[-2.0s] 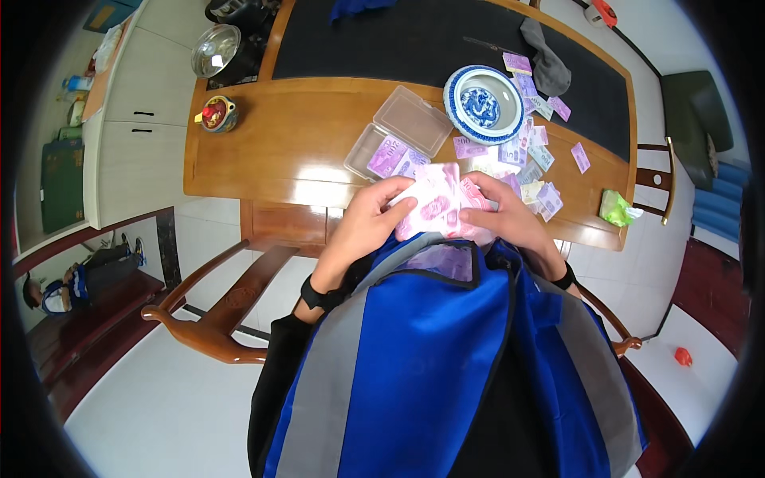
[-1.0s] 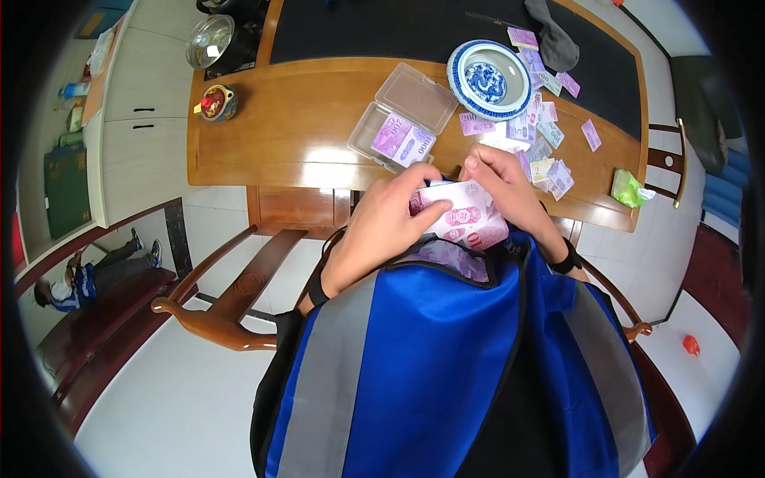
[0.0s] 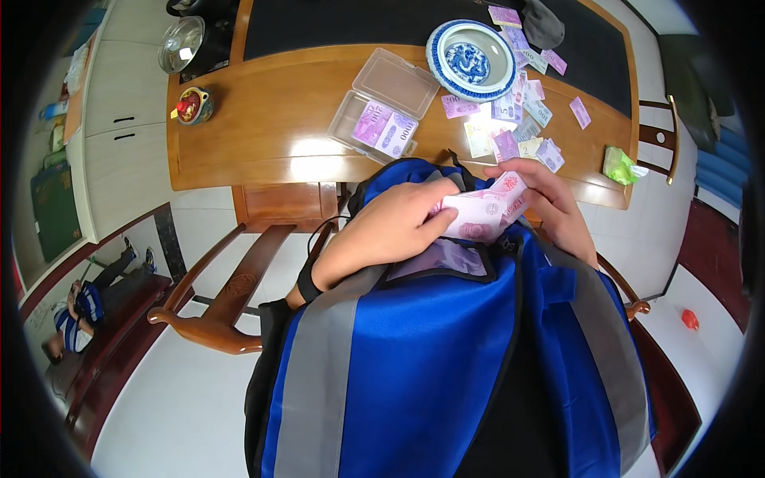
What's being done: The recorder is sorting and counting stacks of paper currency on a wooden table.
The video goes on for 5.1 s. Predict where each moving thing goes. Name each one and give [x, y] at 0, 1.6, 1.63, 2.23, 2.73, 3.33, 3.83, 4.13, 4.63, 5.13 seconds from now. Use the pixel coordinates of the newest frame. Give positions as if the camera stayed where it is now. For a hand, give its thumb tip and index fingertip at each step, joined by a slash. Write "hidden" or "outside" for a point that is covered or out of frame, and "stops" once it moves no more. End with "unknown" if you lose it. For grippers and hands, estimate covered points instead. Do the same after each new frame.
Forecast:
small stack of pink play-money notes: [483, 210] [466, 192] [463, 188] [370, 121] [373, 118] [376, 125] stops
left hand: [455, 218]/[451, 207] [448, 212]/[459, 160] [444, 207]/[453, 153] [382, 128]/[359, 116] [384, 117]/[369, 122] [358, 106]/[366, 113] [327, 109]/[358, 114] [346, 110]/[362, 116] [370, 125]/[370, 117] [463, 144]/[458, 123]
right hand: [527, 200]/[502, 172] [458, 178]/[446, 169] [461, 174]/[447, 164] [490, 172]/[475, 173] [492, 173]/[478, 174] [494, 172]/[479, 174] [494, 171]/[481, 171] [515, 167]/[504, 165] [556, 173]/[554, 173] [526, 156]/[533, 150]

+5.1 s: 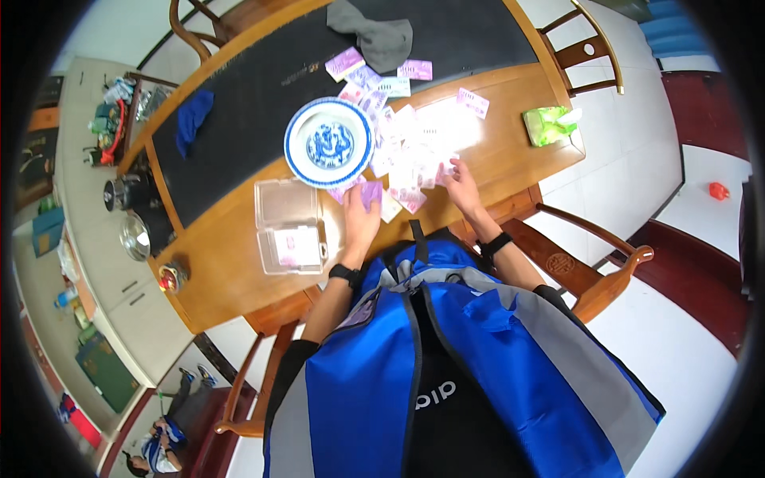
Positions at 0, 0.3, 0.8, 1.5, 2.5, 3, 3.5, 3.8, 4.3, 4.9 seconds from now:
blue and white porcelain bowl: [329, 142] [329, 142] [329, 144] [276, 125] stops
large bunch of mixed play-money notes: [406, 149] [397, 147] [399, 139] [397, 154] [408, 158] [404, 160] [402, 168] [411, 178] [412, 182] [419, 195]
left hand: [377, 204]/[366, 186] [377, 206]/[356, 183] [354, 183]/[365, 190] [288, 152]/[305, 157] [402, 157]/[379, 131] [377, 214]/[347, 198] [393, 157]/[370, 129] [405, 164]/[393, 136] [398, 188]/[376, 168] [392, 201]/[373, 193]
right hand: [447, 175]/[456, 161] [467, 128]/[477, 111] [367, 95]/[363, 73] [373, 112]/[360, 93] [405, 94]/[409, 73] [430, 144]/[430, 120] [432, 175]/[429, 156] [452, 175]/[455, 157] [444, 163]/[445, 144] [451, 184]/[451, 167]

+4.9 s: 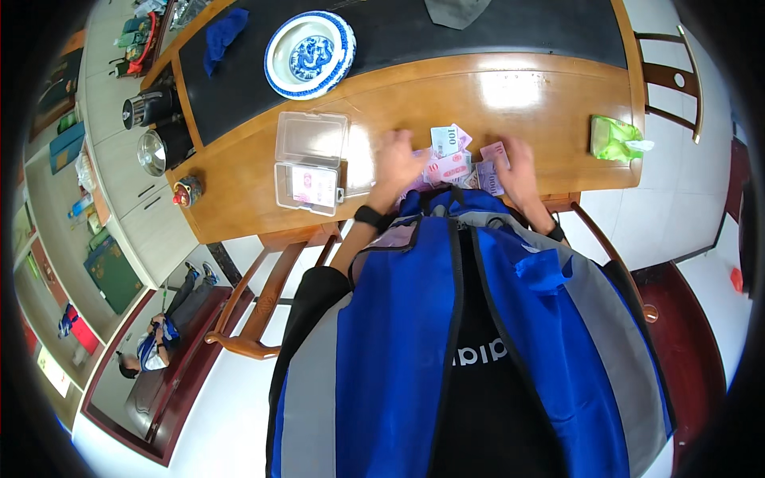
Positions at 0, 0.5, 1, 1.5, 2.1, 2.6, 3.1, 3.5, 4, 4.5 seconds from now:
large bunch of mixed play-money notes: [453, 161] [438, 160] [437, 151] [439, 151] [445, 146] [450, 149] [440, 152] [441, 155] [453, 158] [454, 167]
left hand: [424, 158]/[407, 143] [393, 166]/[389, 166] [406, 172]/[409, 181] [404, 171]/[402, 178] [429, 166]/[410, 133] [435, 170]/[424, 140] [439, 173]/[418, 150] [434, 170]/[415, 146] [448, 178]/[440, 145] [453, 179]/[445, 158]
right hand: [491, 159]/[496, 140] [486, 168]/[489, 157] [472, 162]/[476, 153] [458, 99]/[457, 75] [455, 111]/[441, 83] [459, 143]/[447, 119] [460, 158]/[455, 140] [463, 158]/[455, 142] [486, 169]/[492, 159] [481, 176]/[487, 166]

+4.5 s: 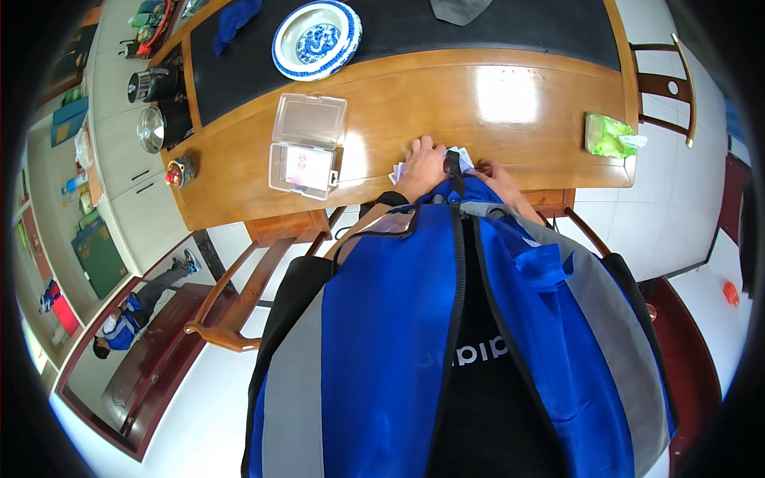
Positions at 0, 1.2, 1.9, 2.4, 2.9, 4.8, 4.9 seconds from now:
large bunch of mixed play-money notes: [448, 164] [443, 169] [374, 122] [334, 171] [406, 187] [409, 137] [418, 136]
left hand: [448, 174]/[440, 154] [435, 181]/[432, 175] [377, 123]/[378, 110] [325, 171]/[330, 156] [401, 197]/[405, 166] [403, 156]/[401, 136] [411, 150]/[409, 131]
right hand: [475, 173]/[481, 165] [469, 177]/[471, 168] [495, 174]/[494, 169] [435, 259]/[414, 246] [443, 156]/[427, 113] [401, 145]/[403, 128] [409, 136]/[412, 124]

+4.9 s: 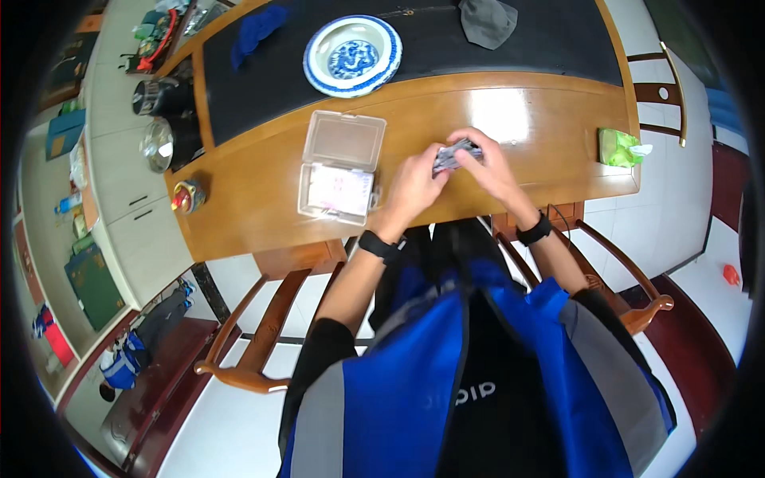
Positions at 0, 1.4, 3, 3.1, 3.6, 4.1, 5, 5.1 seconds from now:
large bunch of mixed play-money notes: [457, 157] [457, 152] [448, 165] [450, 167] [441, 169] [429, 176] [441, 197] [445, 193]
left hand: [448, 171]/[445, 152] [457, 160]/[452, 141] [441, 180]/[442, 154] [439, 181]/[443, 157] [426, 163]/[427, 151] [417, 164]/[418, 156] [435, 207]/[434, 194] [437, 201]/[441, 187]
right hand: [451, 156]/[451, 144] [463, 136]/[459, 129] [463, 149]/[463, 138] [469, 149]/[469, 138] [462, 154]/[459, 143] [450, 163]/[444, 154] [464, 152]/[454, 142] [468, 164]/[450, 141]

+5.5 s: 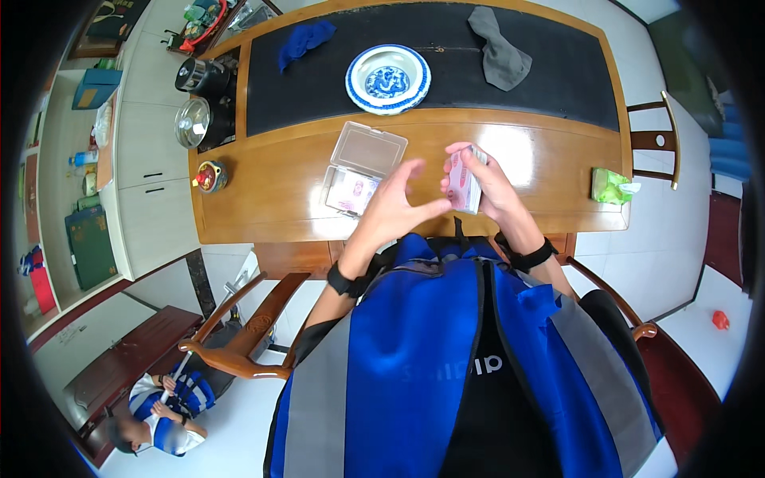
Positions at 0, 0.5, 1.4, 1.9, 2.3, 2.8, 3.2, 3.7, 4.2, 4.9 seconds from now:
large bunch of mixed play-money notes: [466, 180] [419, 211] [428, 182] [419, 182] [404, 172] [383, 163] [351, 183] [344, 177] [347, 176] [341, 178]
left hand: [448, 208]/[432, 171] [430, 245]/[404, 169] [436, 221]/[414, 193] [432, 211]/[407, 165] [415, 199]/[388, 151] [377, 169]/[371, 160] [348, 186]/[351, 179] [345, 186]/[334, 180] [351, 187]/[341, 181] [340, 186]/[330, 180]
right hand: [465, 152]/[450, 150] [422, 190]/[411, 192] [417, 192]/[418, 179] [413, 165]/[408, 163] [380, 155]/[375, 149] [372, 149]/[368, 149] [393, 142]/[378, 165] [424, 169]/[405, 188] [415, 187]/[405, 196] [420, 183]/[411, 192]

